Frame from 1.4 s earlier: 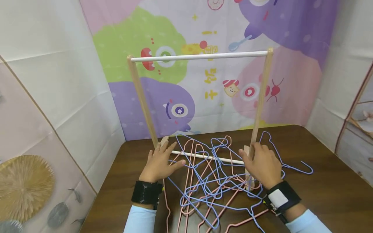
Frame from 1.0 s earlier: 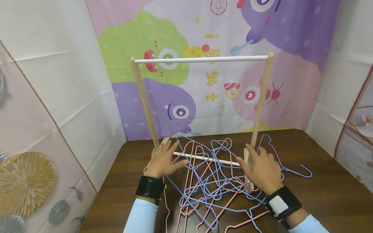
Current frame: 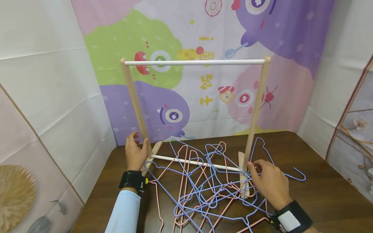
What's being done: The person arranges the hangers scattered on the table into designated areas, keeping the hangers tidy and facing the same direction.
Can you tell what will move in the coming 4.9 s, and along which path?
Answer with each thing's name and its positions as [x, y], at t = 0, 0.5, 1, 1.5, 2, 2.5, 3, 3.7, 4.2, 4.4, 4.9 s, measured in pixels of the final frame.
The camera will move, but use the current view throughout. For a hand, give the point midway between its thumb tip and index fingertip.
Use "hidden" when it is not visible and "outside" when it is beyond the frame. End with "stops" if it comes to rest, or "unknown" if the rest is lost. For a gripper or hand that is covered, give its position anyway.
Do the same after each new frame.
blue wire hanger: [226, 175] [226, 175] [226, 175] [226, 175] [227, 175] [231, 169] [236, 165] [241, 160] [248, 134] [247, 120] [251, 108]
right hand: [245, 162] [244, 178] [248, 198] [250, 204] [249, 197] [249, 188] [244, 182] [240, 171] [247, 152] [247, 143] [250, 126]

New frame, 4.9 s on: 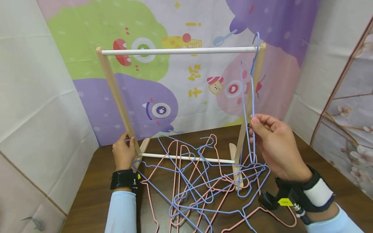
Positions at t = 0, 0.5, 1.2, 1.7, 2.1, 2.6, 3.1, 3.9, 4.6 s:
blue wire hanger: [249, 100] [248, 104] [236, 105] stops
blue wire hanger: [222, 195] [222, 195] [222, 195] [222, 195] [222, 195] [222, 195] [215, 187] [204, 179] [203, 172]
right hand: [246, 119] [244, 121] [243, 137] [232, 162] [238, 195] [237, 206] [226, 199] [211, 179] [201, 154]

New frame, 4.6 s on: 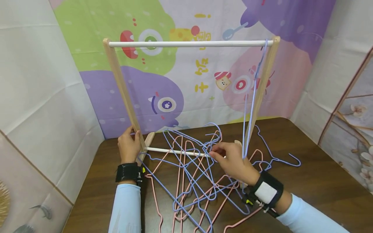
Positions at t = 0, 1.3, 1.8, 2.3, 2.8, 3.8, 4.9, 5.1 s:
blue wire hanger: [209, 168] [203, 146] [229, 110] [253, 98] [257, 110] [257, 104] [245, 105] [245, 105]
right hand: [207, 151] [197, 118] [217, 87] [243, 77] [250, 87] [251, 82] [245, 97] [257, 97]

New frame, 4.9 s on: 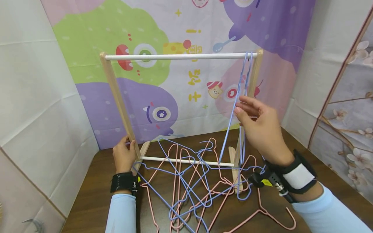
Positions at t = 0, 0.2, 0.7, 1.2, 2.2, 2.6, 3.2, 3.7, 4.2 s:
blue wire hanger: [188, 172] [188, 172] [188, 172] [188, 172] [187, 170] [188, 169] [186, 167] [183, 163] [186, 145]
right hand: [233, 103] [243, 104] [253, 122] [226, 149] [204, 180] [198, 174] [186, 176] [179, 174] [179, 163]

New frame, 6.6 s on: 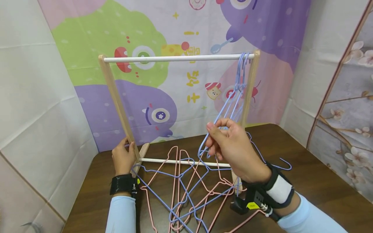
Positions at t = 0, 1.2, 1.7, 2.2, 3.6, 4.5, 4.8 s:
blue wire hanger: [167, 197] [167, 197] [167, 197] [168, 193] [176, 183] [179, 171] [178, 164]
right hand: [207, 126] [182, 183] [184, 185] [189, 198] [178, 186] [173, 168] [173, 162]

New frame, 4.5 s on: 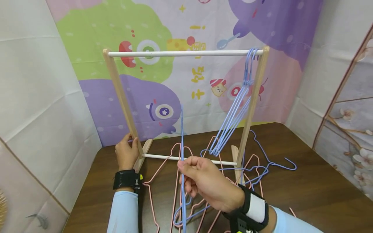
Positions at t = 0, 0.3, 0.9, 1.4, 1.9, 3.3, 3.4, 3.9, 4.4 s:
blue wire hanger: [183, 170] [183, 162] [184, 143] [191, 124] [202, 113] [230, 113] [232, 114] [243, 112] [243, 112]
right hand: [177, 166] [177, 159] [178, 142] [185, 128] [196, 117] [220, 113] [221, 114] [213, 126] [189, 165]

